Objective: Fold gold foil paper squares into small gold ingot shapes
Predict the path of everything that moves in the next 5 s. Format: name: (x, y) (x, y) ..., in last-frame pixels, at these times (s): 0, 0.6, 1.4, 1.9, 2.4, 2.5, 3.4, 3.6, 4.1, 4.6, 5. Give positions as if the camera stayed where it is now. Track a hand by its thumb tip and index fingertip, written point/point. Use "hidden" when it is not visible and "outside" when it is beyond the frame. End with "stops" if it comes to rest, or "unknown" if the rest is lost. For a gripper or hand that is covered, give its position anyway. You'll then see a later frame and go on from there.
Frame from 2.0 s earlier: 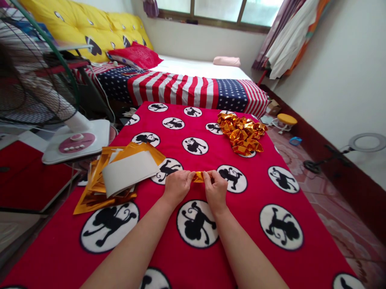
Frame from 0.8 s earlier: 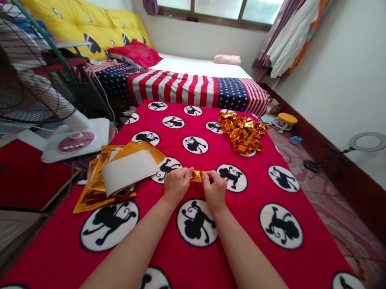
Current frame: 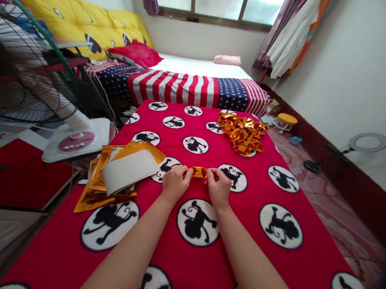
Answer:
right hand: (208, 170)/(206, 172) (207, 172)/(205, 172) (205, 173)/(203, 175) (204, 174)/(202, 176) (204, 173)/(204, 177) (204, 173)/(204, 177) (205, 173)/(204, 176) (204, 173)/(204, 177) (205, 171)/(205, 174) (212, 167)/(209, 162) (212, 167)/(210, 166)

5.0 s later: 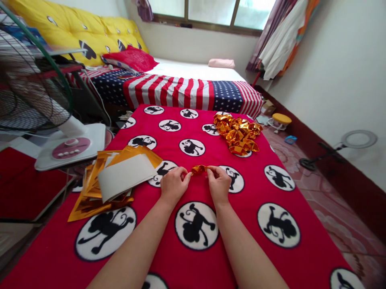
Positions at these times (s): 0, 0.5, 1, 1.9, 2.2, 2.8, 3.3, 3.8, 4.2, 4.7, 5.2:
small gold foil ingot: (199, 170) (220, 150) (226, 135) (212, 142) (212, 142) (212, 142) (214, 144) (216, 143) (216, 143) (217, 139) (218, 136)
right hand: (209, 169)/(207, 168) (230, 154)/(228, 156) (234, 137)/(234, 137) (210, 151)/(212, 148) (212, 151)/(212, 149) (220, 154)/(218, 151) (216, 152)/(216, 152) (205, 151)/(204, 153) (200, 153)/(201, 148) (208, 146)/(211, 142) (213, 144)/(216, 135)

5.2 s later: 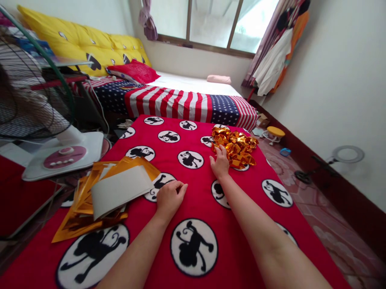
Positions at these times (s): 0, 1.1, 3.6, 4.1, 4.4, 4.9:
left hand: (185, 184)/(183, 192) (185, 184)/(183, 192) (195, 168)/(190, 157) (195, 168)/(191, 157) (195, 168)/(191, 157) (182, 177)/(182, 172)
right hand: (212, 156)/(214, 147) (220, 156)/(220, 154) unknown

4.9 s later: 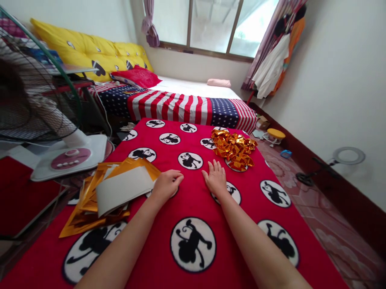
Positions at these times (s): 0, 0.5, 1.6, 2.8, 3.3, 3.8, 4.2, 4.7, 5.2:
gold foil sheet with white back: hidden hidden hidden (158, 171) (151, 168) (145, 165) (139, 163) (175, 178) (185, 171)
gold foil sheet with white back: (123, 189) (122, 186) (127, 173) hidden hidden hidden hidden hidden (160, 179)
left hand: (182, 177)/(182, 173) (135, 196)/(135, 176) (116, 171)/(104, 159) (150, 173)/(147, 174) unknown
right hand: (204, 170)/(210, 162) (204, 170)/(210, 162) (204, 170)/(210, 162) (204, 170)/(210, 162) (204, 170)/(209, 162) (204, 170)/(209, 162) (204, 170)/(209, 163) (191, 179)/(192, 183) (200, 177)/(199, 185)

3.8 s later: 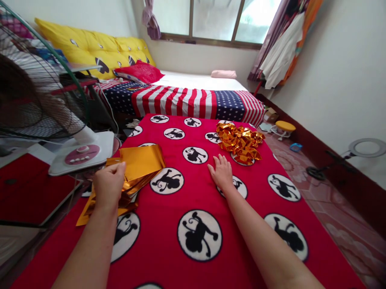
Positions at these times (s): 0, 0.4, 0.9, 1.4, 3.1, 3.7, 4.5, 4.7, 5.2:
gold foil sheet with white back: (150, 160) (145, 158) (181, 172) (190, 166) (195, 168) (197, 170) (190, 173) (200, 181) (199, 189)
gold foil sheet with white back: hidden hidden hidden (166, 173) (128, 167) (132, 167) stops
right hand: (210, 165)/(215, 157) (209, 165)/(214, 157) (196, 173)/(198, 177) (205, 171)/(204, 179) (210, 171)/(208, 173) (209, 172)/(214, 167) (204, 178)/(205, 169) (205, 177)/(208, 170) (203, 177)/(209, 165)

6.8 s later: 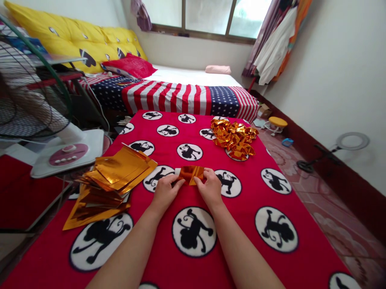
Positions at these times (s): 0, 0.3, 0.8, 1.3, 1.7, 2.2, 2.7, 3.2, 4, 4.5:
gold foil sheet with white back: (191, 174) (189, 174) (185, 172) (185, 171) (185, 176) (185, 177) (187, 179) (187, 179) (187, 182) (187, 182)
left hand: (183, 180)/(184, 182) (183, 178)/(183, 178) (178, 177)/(178, 175) (180, 177)/(178, 177) (179, 177)/(178, 175) (177, 176)/(177, 178) (178, 176)/(176, 175) (179, 178)/(176, 170) stops

